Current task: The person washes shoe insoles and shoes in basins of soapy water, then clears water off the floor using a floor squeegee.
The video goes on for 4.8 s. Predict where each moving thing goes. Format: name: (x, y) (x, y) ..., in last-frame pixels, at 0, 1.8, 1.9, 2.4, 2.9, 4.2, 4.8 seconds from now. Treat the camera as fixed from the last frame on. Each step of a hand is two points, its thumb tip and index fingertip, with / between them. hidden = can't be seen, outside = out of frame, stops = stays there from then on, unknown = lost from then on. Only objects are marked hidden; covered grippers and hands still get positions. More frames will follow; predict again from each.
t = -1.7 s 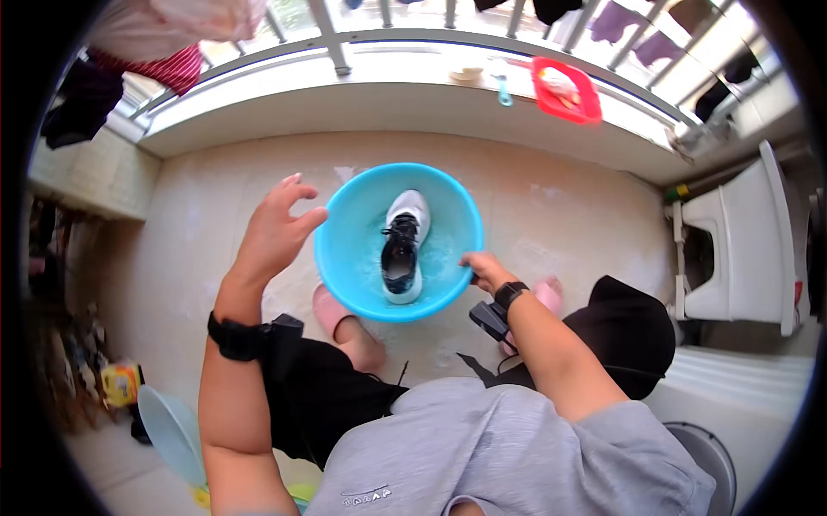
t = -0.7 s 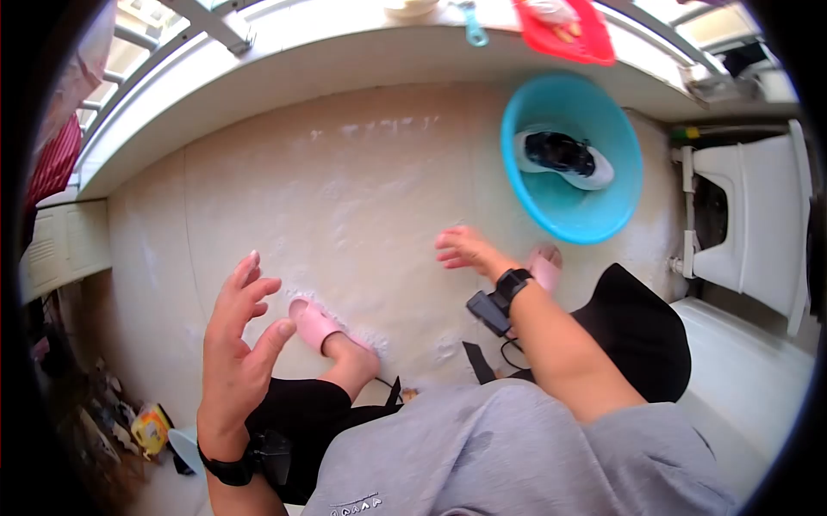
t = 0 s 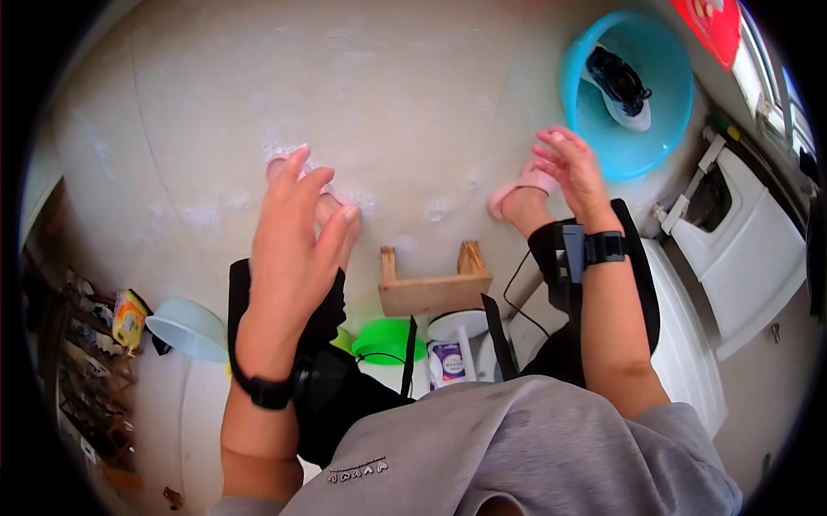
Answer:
left hand: (341, 207)/(325, 171) (681, 484)/(664, 477) (681, 484)/(664, 477) (628, 513)/(616, 501) outside unknown

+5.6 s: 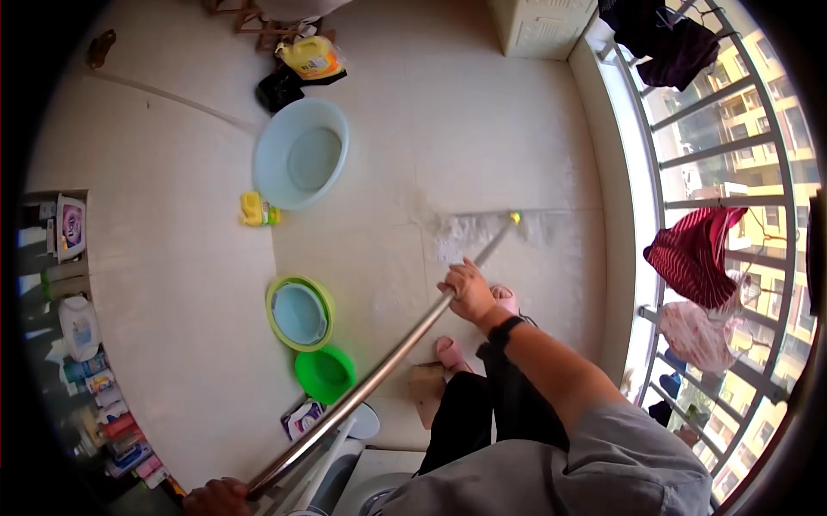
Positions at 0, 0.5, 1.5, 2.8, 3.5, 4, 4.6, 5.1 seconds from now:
long-handled floor squeegee: (420, 329) (418, 383) (383, 143) (465, 414) (461, 340) (363, 353) (368, 411) (273, 407)
left hand: (232, 512)/(242, 512) outside (398, 177)/(383, 193) (233, 505)/(247, 487) (248, 438)/(259, 454) (237, 510)/(243, 511) outside outside
right hand: (444, 287)/(449, 285) (452, 326)/(461, 326) (375, 118)/(380, 112) (493, 364)/(499, 365) (475, 311)/(477, 309) (388, 303)/(391, 296) (394, 372)/(392, 368) (300, 346)/(296, 344)

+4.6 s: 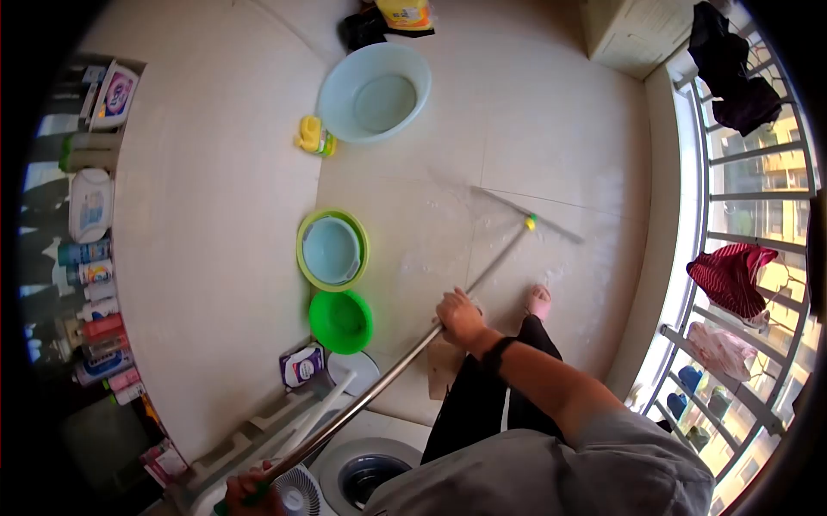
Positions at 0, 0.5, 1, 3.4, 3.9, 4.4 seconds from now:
long-handled floor squeegee: (413, 353) (312, 326) (318, 393) hidden hidden (483, 384)
left hand: (226, 478)/(236, 482) (233, 508)/(243, 505) outside unknown
right hand: (443, 320)/(443, 315) (350, 269)/(347, 266) (344, 361)/(342, 359) unknown

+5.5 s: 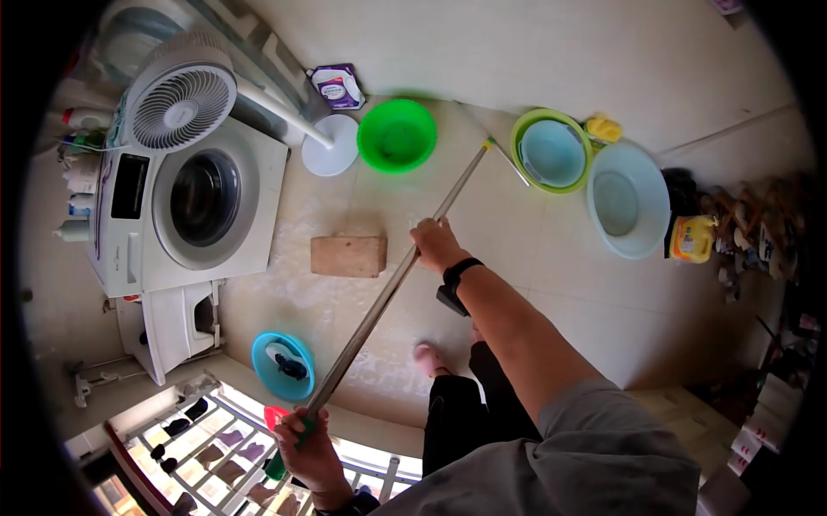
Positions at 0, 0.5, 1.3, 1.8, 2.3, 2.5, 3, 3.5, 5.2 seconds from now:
long-handled floor squeegee: (398, 277) hidden hidden (545, 342) (576, 339) (582, 329) (621, 301) (647, 313) (349, 315)

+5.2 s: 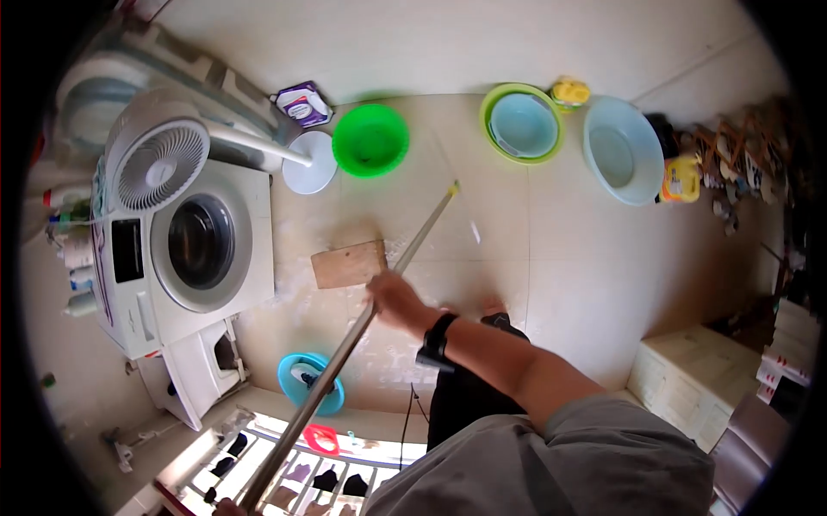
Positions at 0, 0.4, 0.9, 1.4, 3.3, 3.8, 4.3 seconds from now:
long-handled floor squeegee: (362, 322) (354, 301) (373, 369) (402, 432) hidden hidden (593, 410)
left hand: outside (243, 455)/(258, 461) outside outside unknown
right hand: (373, 299)/(373, 295) (379, 271)/(380, 266) (374, 346)/(380, 339) (407, 375)/(414, 366) unknown

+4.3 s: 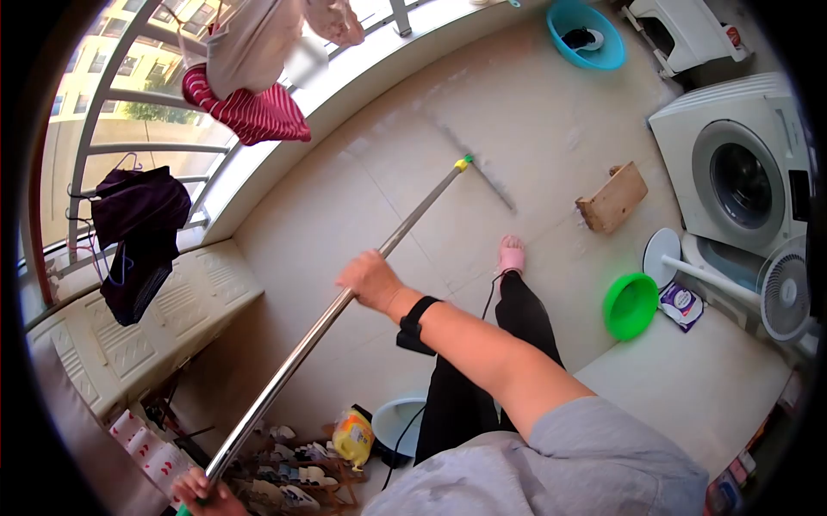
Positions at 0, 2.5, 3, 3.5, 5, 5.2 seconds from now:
long-handled floor squeegee: (342, 301) hidden hidden (454, 127) hidden (711, 198)
small wooden stool: (612, 197) (612, 197) (613, 228) (611, 264) (601, 333) (601, 333)

